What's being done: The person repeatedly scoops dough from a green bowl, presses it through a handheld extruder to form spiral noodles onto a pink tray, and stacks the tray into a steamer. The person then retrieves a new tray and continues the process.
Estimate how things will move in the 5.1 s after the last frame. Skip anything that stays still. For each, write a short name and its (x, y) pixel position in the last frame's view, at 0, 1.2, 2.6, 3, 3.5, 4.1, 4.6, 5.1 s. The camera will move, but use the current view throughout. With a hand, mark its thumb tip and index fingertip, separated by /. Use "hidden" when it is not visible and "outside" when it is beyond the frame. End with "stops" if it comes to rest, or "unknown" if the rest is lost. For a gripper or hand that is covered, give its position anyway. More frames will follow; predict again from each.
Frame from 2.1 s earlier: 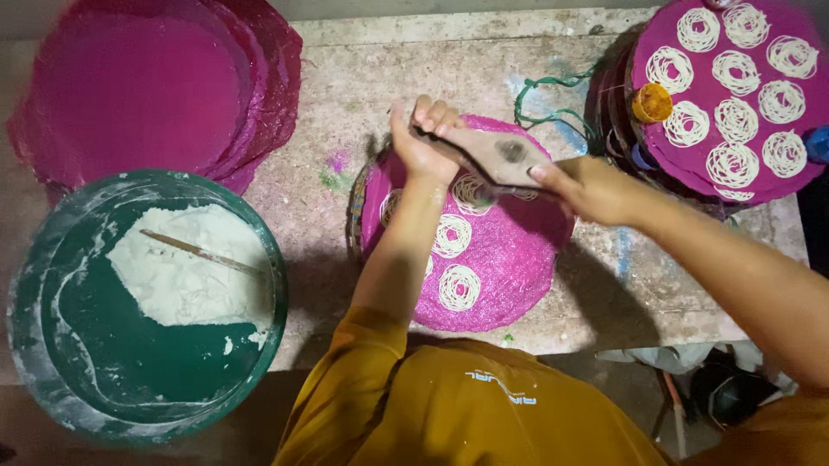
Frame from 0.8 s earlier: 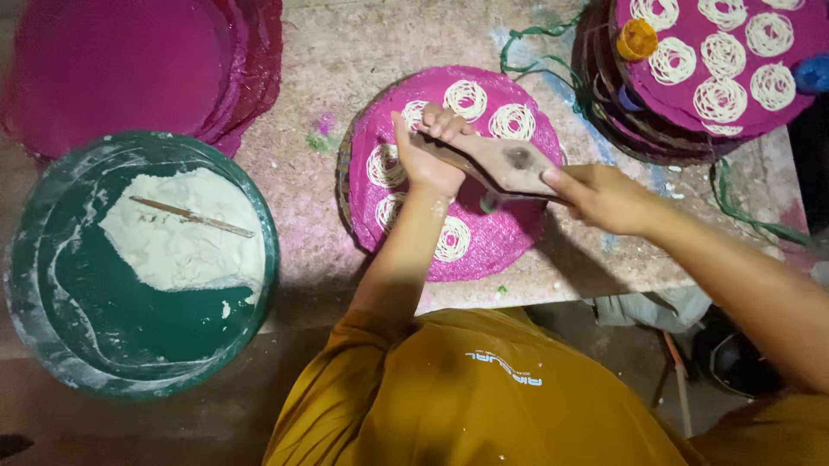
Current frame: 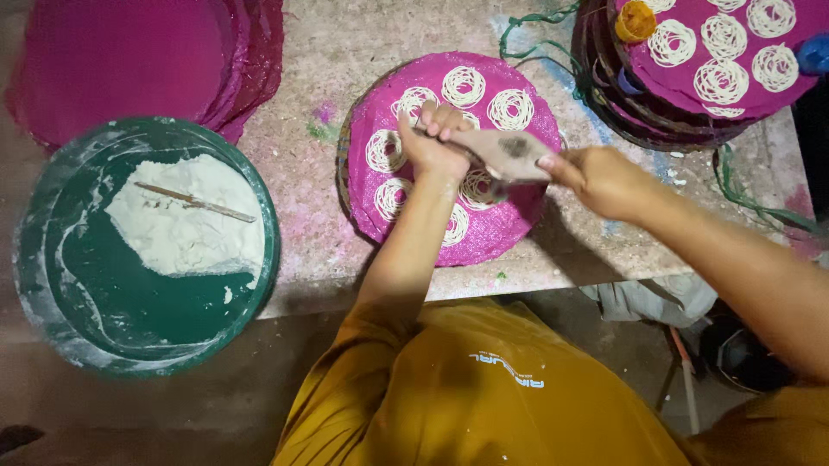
wooden noodle press: (503, 155) (519, 109) (209, 223) (167, 243) (108, 267) (134, 228) (150, 233) (175, 230)
wooden spatula: (196, 202) (196, 202) hidden (273, 151) (258, 163) (248, 211) (232, 211) (196, 238)
left hand: (397, 107)/(423, 121) (452, 175)/(454, 119) (245, 259)/(257, 246) (216, 260)/(208, 256) (140, 261)/(75, 270) (166, 230)/(112, 226) (167, 241)/(94, 231) (201, 248)/(172, 222)
right hand: (541, 164)/(547, 175) (546, 146)/(554, 151) (207, 138)/(166, 102) (292, 152)/(292, 140) (302, 145)/(295, 155) (280, 207)/(250, 202) (271, 201)/(248, 203) (246, 219)/(208, 219)

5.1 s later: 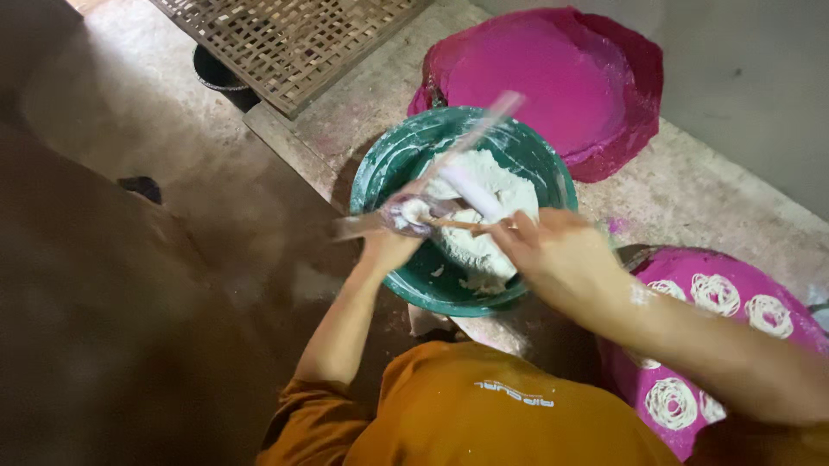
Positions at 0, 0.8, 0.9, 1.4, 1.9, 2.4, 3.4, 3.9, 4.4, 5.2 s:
wooden noodle press: (425, 197) (402, 164) (400, 164) (413, 170) (385, 175) (588, 252) (745, 384) outside (749, 433) (689, 416)
wooden spatula: (466, 227) (449, 222) (443, 235) (449, 230) (468, 231) (470, 213) stops
pink tray of noodle spirals: (712, 347) (712, 347) (712, 347) (712, 347) (712, 347) (712, 347) (712, 347) (652, 341) (685, 347) (685, 347)
left hand: (424, 222)/(430, 191) (418, 193)/(397, 155) (419, 190)/(402, 156) (418, 198)/(396, 150) (393, 199)/(383, 166) (520, 319)/(542, 292) (589, 339)/(598, 272) (540, 318)/(541, 277) (642, 270)/(663, 255) (636, 279)/(645, 311)
right hand: (518, 250)/(495, 226) (490, 256)/(473, 228) (491, 260)/(472, 235) (490, 257)/(473, 234) (523, 267)/(489, 234) (680, 245)/(586, 170) outside/(692, 444) outside outside outside

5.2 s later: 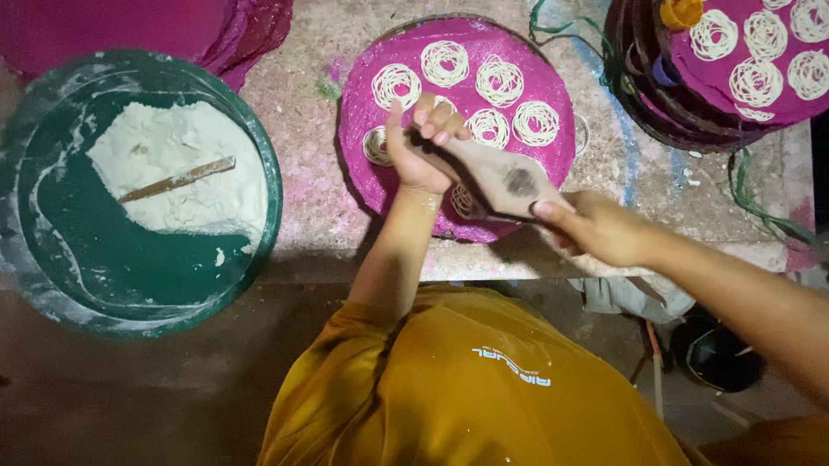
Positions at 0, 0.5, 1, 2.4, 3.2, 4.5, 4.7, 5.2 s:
wooden noodle press: (503, 179) (510, 171) (515, 145) (719, 170) (625, 205) (630, 214) stops
pink tray of noodle spirals: (457, 129) (457, 129) (457, 129) (457, 129) (444, 138) outside (754, 9) (747, 13)
left hand: (393, 99)/(418, 122) (394, 94)/(421, 117) (443, 117)/(472, 144) (438, 204)/(458, 177) (337, 164)/(331, 143) outside outside outside
right hand: (537, 203)/(556, 240) (542, 194)/(563, 228) (547, 172)/(556, 195) (689, 242)/(641, 205) (607, 237)/(635, 221) (775, 104)/(789, 77) (767, 114)/(784, 88) (765, 113)/(776, 94)

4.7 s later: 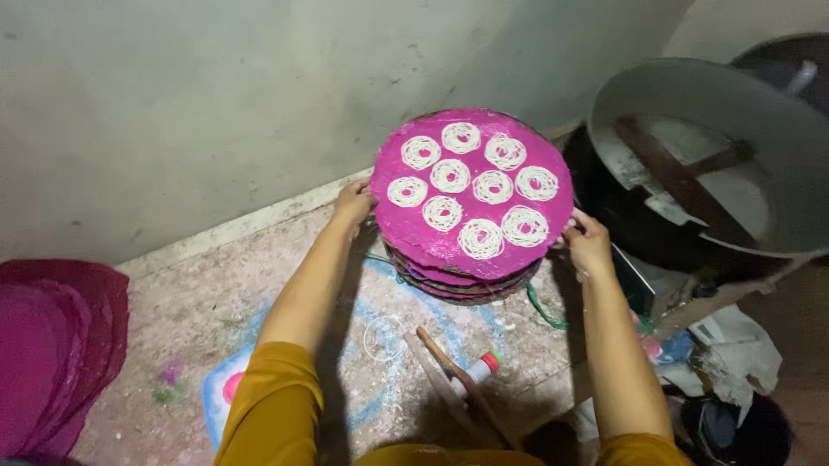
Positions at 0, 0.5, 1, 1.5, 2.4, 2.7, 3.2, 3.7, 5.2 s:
left hand: (383, 193)/(386, 169) (375, 192)/(373, 176) (302, 382)/(302, 362) (349, 454)/(355, 436) (554, 412)/(562, 392) (578, 389)/(585, 372) (561, 362)/(563, 327) (540, 369)/(527, 351) (296, 235)/(311, 239)
right hand: (560, 223)/(557, 203) (557, 224)/(556, 208) (519, 412)/(518, 409) outside outside/(658, 455) (649, 461)/(642, 454) (650, 390)/(648, 403) (661, 365)/(657, 374) (572, 307)/(584, 291)

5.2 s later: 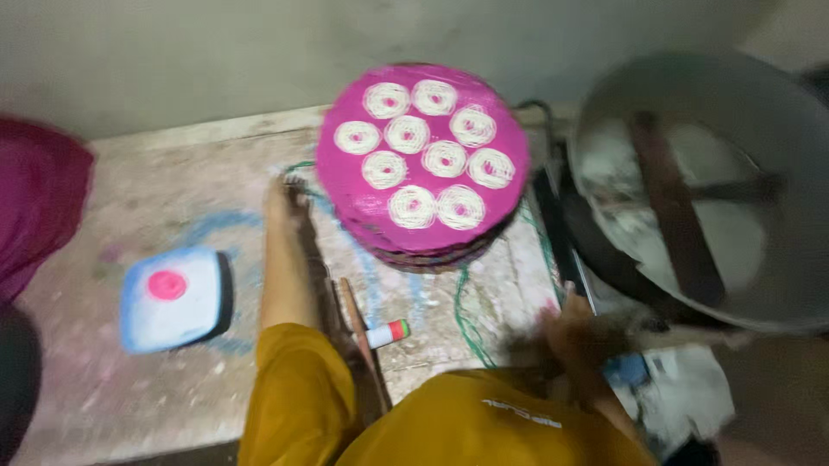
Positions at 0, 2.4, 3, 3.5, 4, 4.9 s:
pink tray of noodle spirals: (422, 155) (369, 51) (551, 97) (710, 137) (694, 155) (710, 153)
stack of pink noodle trays: (422, 184) (351, 128) (517, 153) (653, 173) (637, 186) (633, 182)
green rope sling: (469, 324) (679, 97) outside outside outside (786, 345)
left hand: (277, 157)/(291, 164) outside unknown

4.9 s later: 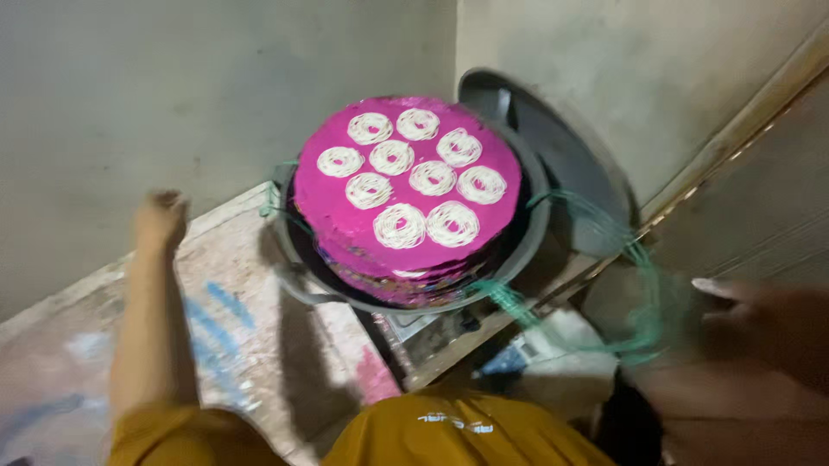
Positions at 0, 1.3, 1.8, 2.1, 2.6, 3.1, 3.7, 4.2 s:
large metal lid: (570, 155) (530, 130) (444, 164) (433, 173) (421, 183) (417, 186) (425, 184) (433, 181)
left hand: (192, 184)/(176, 178) (369, 368)/(341, 355) (389, 321)/(363, 295) (407, 305)/(384, 274) (400, 300)/(376, 272) (393, 320)/(371, 293) (334, 411)/(313, 386) (353, 426)/(333, 400)
right hand: (701, 288)/(670, 264) (596, 58)/(606, 73) (405, 92)/(420, 77) (392, 109)/(403, 95) (390, 121)/(403, 108) (390, 119)/(406, 107) (409, 111)/(425, 102) unknown

